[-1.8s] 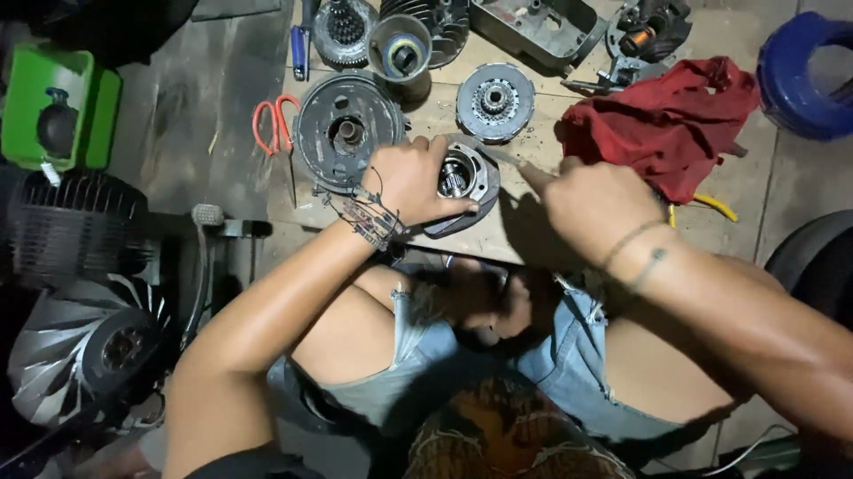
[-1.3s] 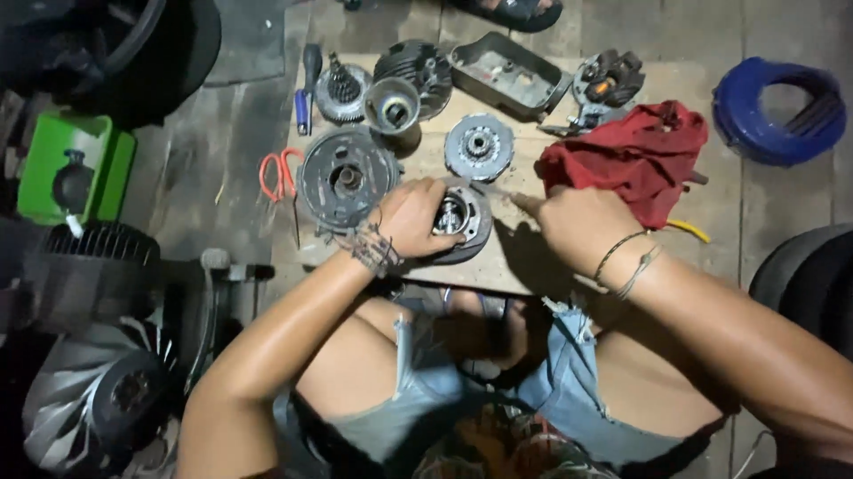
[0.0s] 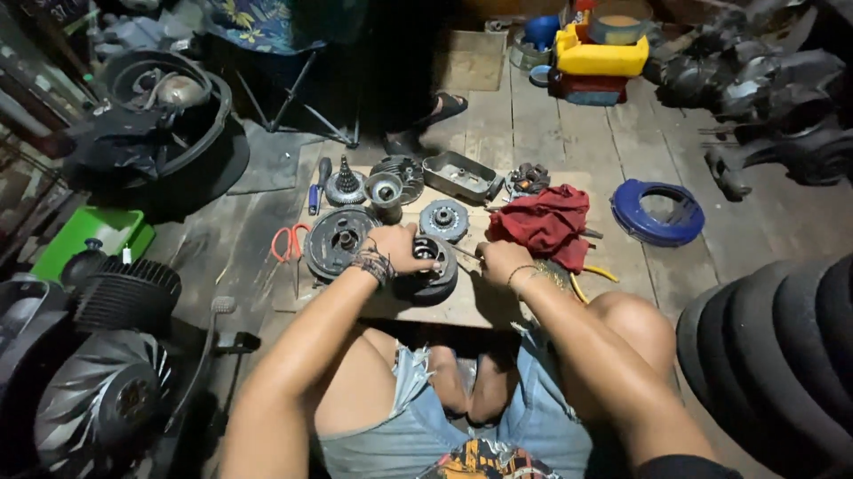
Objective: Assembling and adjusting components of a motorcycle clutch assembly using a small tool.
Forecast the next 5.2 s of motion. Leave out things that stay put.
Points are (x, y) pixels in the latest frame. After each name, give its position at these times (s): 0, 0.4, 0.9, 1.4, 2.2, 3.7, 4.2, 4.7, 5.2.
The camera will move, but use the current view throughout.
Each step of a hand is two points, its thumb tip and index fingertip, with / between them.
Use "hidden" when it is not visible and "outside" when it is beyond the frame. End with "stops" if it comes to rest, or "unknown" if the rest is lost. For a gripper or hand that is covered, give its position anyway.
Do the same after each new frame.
long thin metal file: (469, 254) (470, 260) (475, 264) (463, 255) (458, 221) (451, 255) (455, 261) (447, 262) (448, 265)
left hand: (440, 267)/(408, 242) (435, 267)/(406, 242) (439, 277)/(410, 241) (436, 276)/(417, 243) (437, 279)/(417, 246) (439, 277)/(414, 246) (438, 277)/(417, 252) (427, 281)/(423, 245) (442, 268)/(407, 248)
right hand: (484, 265)/(483, 257) (484, 276)/(482, 264) (486, 276)/(477, 259) (486, 279)/(470, 265) (463, 239)/(456, 215) (461, 278)/(451, 262) (469, 284)/(459, 267) (465, 291)/(453, 273) (466, 294)/(451, 273)

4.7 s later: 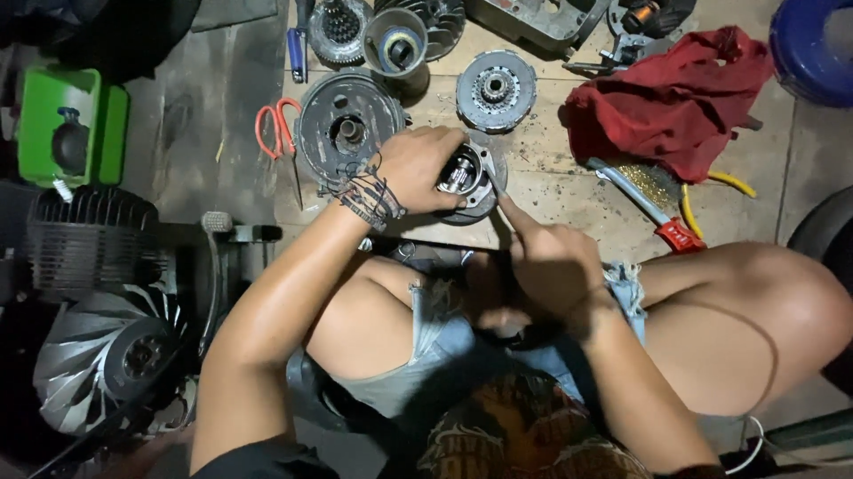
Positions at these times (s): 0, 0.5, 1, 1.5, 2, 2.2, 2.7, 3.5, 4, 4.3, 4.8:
long thin metal file: (496, 186) (497, 192) (520, 193) (504, 193) (501, 193) (503, 199) (496, 189) (492, 179) (516, 185) (519, 189) (506, 184)
left hand: (465, 204)/(461, 147) (487, 197)/(437, 160) (477, 209)/(451, 163) (480, 208)/(450, 160) (482, 209)/(448, 162) (479, 209)/(449, 163) (480, 210)/(448, 163) (483, 210)/(444, 158) (481, 203)/(449, 159) (457, 201)/(456, 144) (468, 197)/(445, 148)
right hand: (520, 238)/(503, 200) (521, 243)/(501, 201) (541, 248)/(528, 205) (524, 244)/(507, 199) (520, 243)/(506, 202) (525, 248)/(507, 204) (515, 239)/(501, 193) (504, 229)/(495, 183) (532, 236)/(523, 194) (538, 239)/(526, 194) (522, 233)/(507, 192)

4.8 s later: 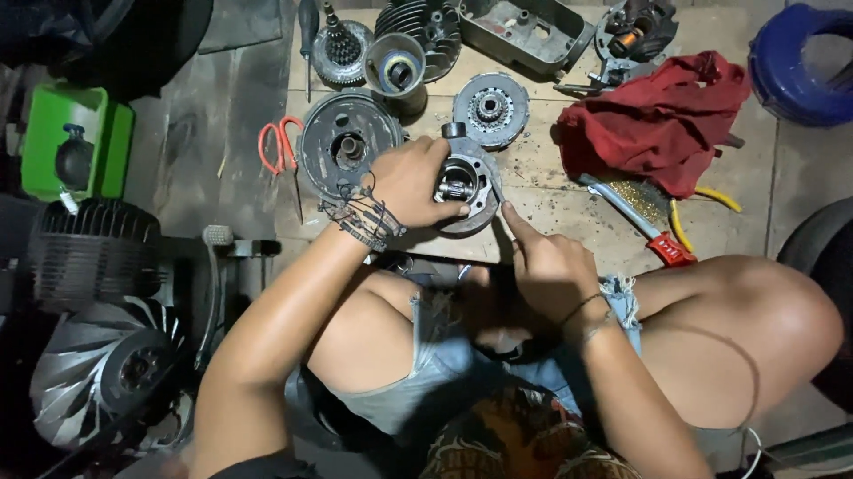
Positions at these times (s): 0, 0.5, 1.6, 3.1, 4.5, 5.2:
long thin metal file: (501, 198) (498, 202) (503, 187) (491, 213) (483, 198) (481, 196)
right hand: (517, 245)/(502, 206) (514, 256)/(503, 209) (511, 225)/(503, 189) (516, 259)/(504, 226) (497, 254)/(489, 210) (492, 254)/(483, 208)

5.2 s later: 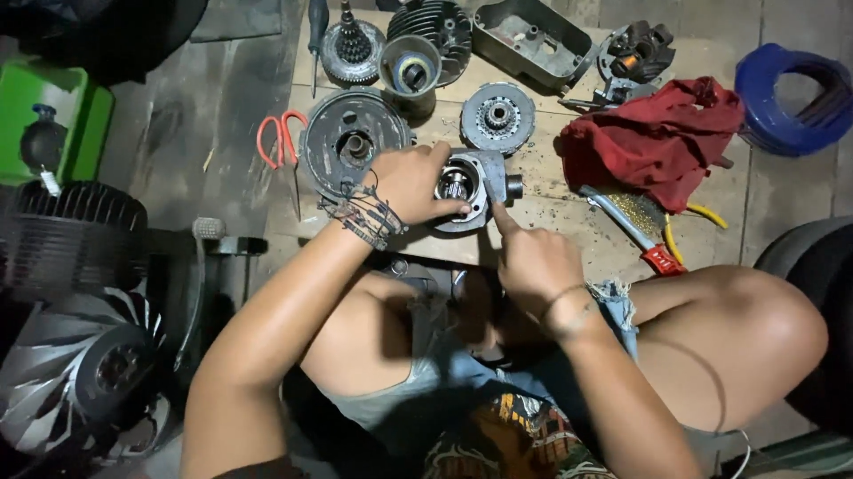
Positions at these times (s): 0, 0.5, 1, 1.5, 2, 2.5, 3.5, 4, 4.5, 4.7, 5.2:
long thin metal file: (493, 198) (490, 194) (501, 201) (491, 193) (499, 199) (514, 259) (559, 151) (579, 138) (584, 141) (577, 162) (533, 224)
left hand: (468, 213)/(439, 169) (468, 210)/(429, 171) (477, 206)/(437, 175) (465, 214)/(445, 168) (473, 216)/(439, 170) (479, 215)/(447, 164) (477, 217)/(443, 162) (475, 217)/(439, 162) (476, 215)/(441, 162) (476, 230)/(456, 154) (471, 218)/(453, 160)
right hand: (504, 257)/(493, 211) (505, 248)/(494, 204) (515, 251)/(508, 211) (506, 243)/(491, 200) (510, 243)/(501, 202) (516, 228)/(502, 201) (544, 157)/(538, 153) (543, 153)/(549, 144) (549, 150)/(557, 146) (529, 158)/(538, 156) (515, 198)/(511, 188)

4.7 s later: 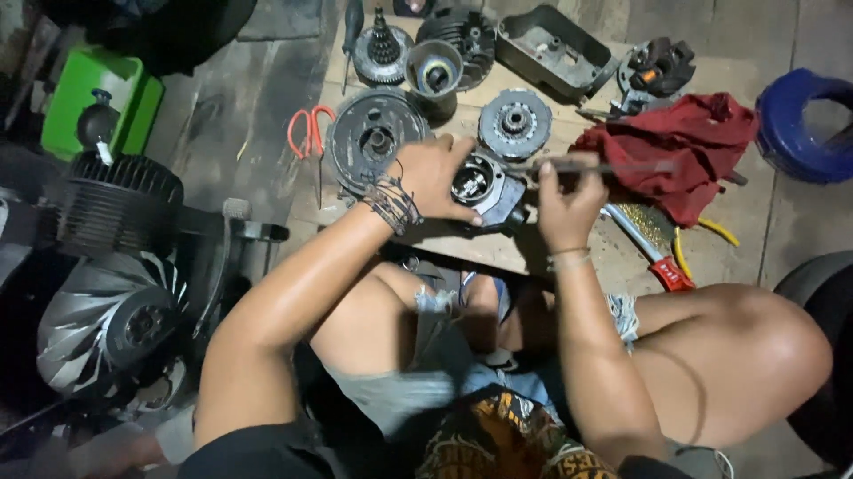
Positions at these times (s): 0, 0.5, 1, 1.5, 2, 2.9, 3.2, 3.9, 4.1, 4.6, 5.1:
long thin metal file: (586, 168) (538, 223) (536, 229) (529, 235) (528, 235) (554, 222) (536, 224) (551, 165) (532, 148) (531, 127) (512, 150)
left hand: (483, 227)/(469, 152) (480, 216)/(467, 158) (484, 216)/(466, 161) (483, 218)/(468, 160) (483, 216)/(466, 161) (481, 216)/(466, 156) (488, 211)/(453, 155) (480, 206)/(462, 150) (474, 209)/(455, 153) (471, 206)/(446, 145) (470, 207)/(445, 154)
right hand: (540, 161)/(548, 160) (522, 197)/(519, 187) (520, 196)/(516, 194) (513, 201)/(508, 198) (509, 198)/(505, 194) (533, 188)/(528, 186) (516, 192)/(509, 186) (525, 166)/(518, 145) (509, 164)/(506, 138) (513, 153)/(506, 131) (499, 164)/(498, 159)

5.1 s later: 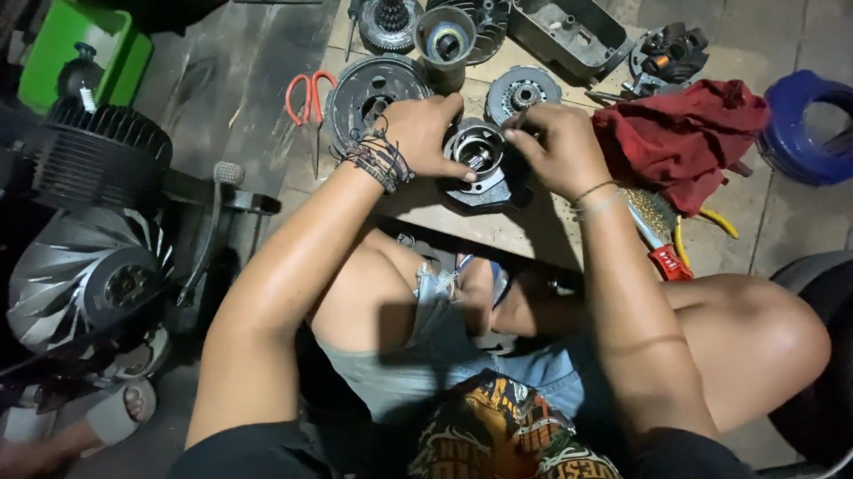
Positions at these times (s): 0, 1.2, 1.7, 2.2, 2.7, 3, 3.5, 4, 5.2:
long thin metal file: (522, 122) (522, 122) (516, 126) (518, 126) (553, 107) (579, 115) (499, 142) (482, 162) (498, 159)
left hand: (475, 181)/(452, 124) (474, 178)/(448, 120) (474, 178)/(447, 119) (474, 178)/(446, 120) (470, 177)/(443, 121) (466, 159)/(439, 112) (461, 156)/(439, 109) (458, 154)/(429, 116) (432, 153)/(418, 103)
right hand: (508, 137)/(507, 132) (515, 129)/(514, 102) (512, 137)/(506, 129) (502, 131)/(514, 133) (554, 89)/(554, 98) (576, 102)/(576, 99) (488, 156)/(486, 149) (467, 182)/(479, 174) (468, 175)/(503, 172)

